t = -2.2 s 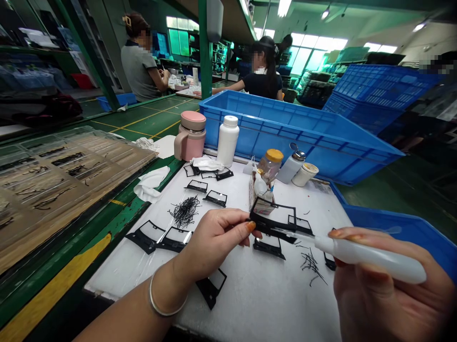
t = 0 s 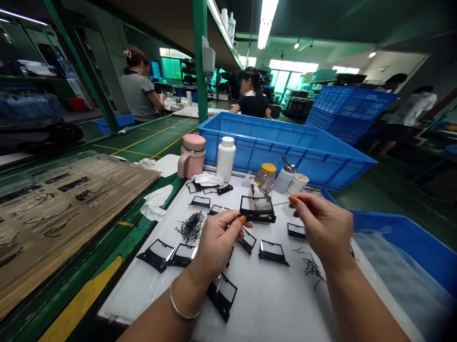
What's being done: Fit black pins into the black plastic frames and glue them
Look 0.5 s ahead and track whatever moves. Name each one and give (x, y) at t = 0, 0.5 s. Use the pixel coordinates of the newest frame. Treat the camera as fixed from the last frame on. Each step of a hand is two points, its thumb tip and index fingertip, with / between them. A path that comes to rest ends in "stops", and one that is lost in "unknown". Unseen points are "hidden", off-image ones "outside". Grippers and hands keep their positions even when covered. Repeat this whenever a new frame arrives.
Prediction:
black plastic frame: (257, 209) (267, 217)
thin metal pick: (283, 202) (304, 225)
left hand: (245, 218)/(250, 227) (254, 224)/(259, 237)
right hand: (293, 200)/(289, 201) (325, 216)/(323, 214)

